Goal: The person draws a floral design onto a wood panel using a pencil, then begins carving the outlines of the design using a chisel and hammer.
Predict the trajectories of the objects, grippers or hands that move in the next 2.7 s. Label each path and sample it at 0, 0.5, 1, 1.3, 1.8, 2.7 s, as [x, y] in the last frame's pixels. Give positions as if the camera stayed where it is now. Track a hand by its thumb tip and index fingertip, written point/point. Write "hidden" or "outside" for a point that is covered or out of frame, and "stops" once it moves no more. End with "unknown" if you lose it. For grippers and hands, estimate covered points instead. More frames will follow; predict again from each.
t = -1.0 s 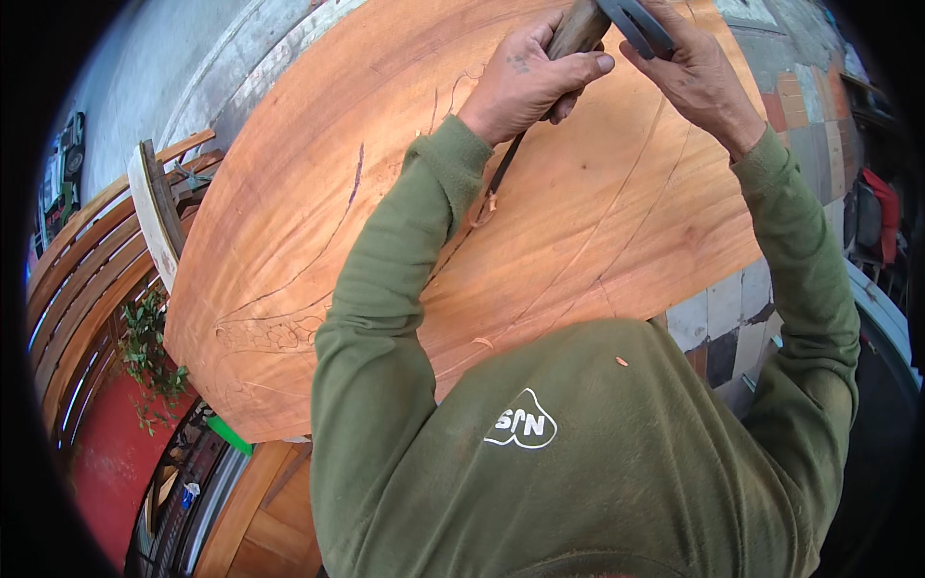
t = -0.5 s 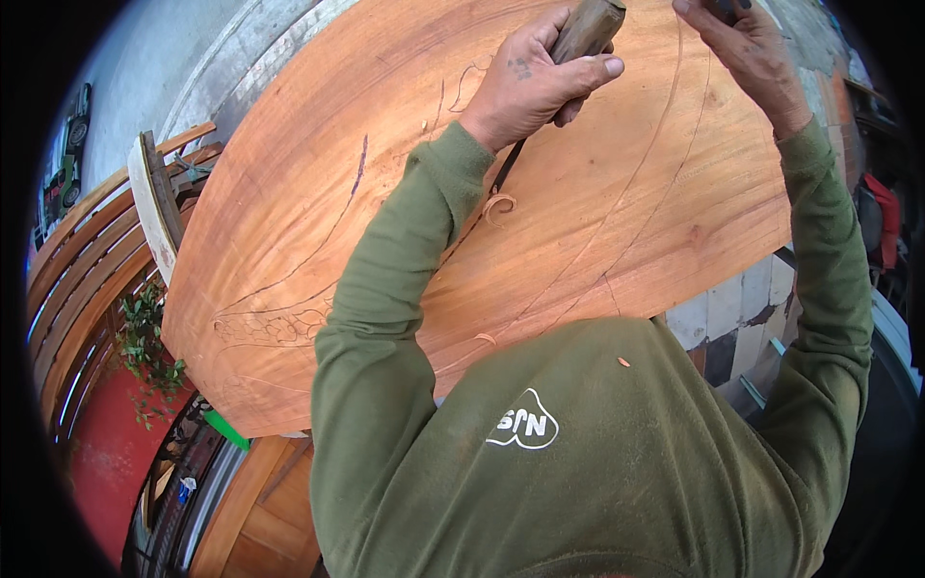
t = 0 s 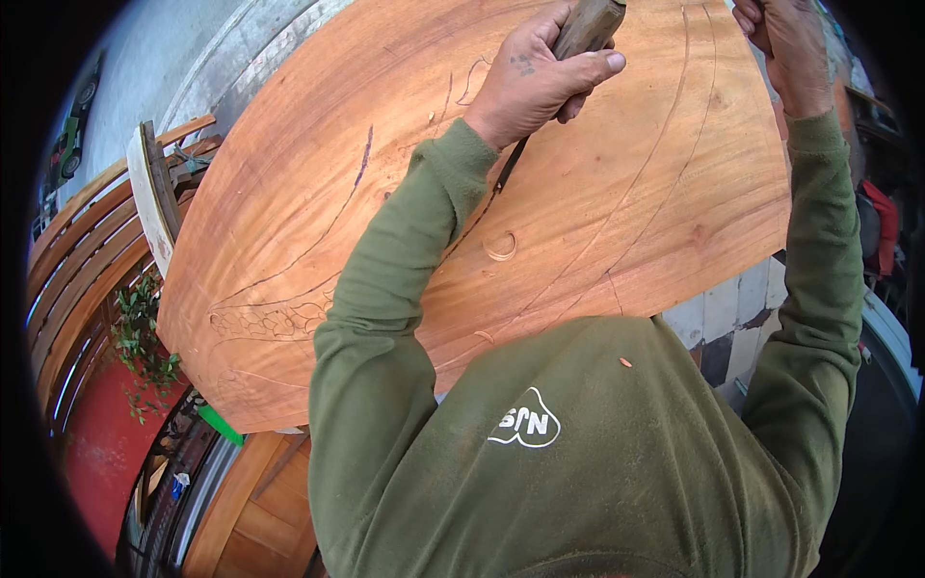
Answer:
wooden-handled chisel: [565, 78] [558, 83] [553, 93] [561, 94] [559, 104] [560, 115]
claw hammer: [757, 9] [696, 17] [645, 30] [757, 27] [646, 41] [662, 62]
left hand: [621, 54]/[603, 34] [614, 61]/[597, 48] [620, 76]/[599, 63] [625, 87]/[604, 78] [624, 96]/[609, 82] [627, 115]/[610, 100]

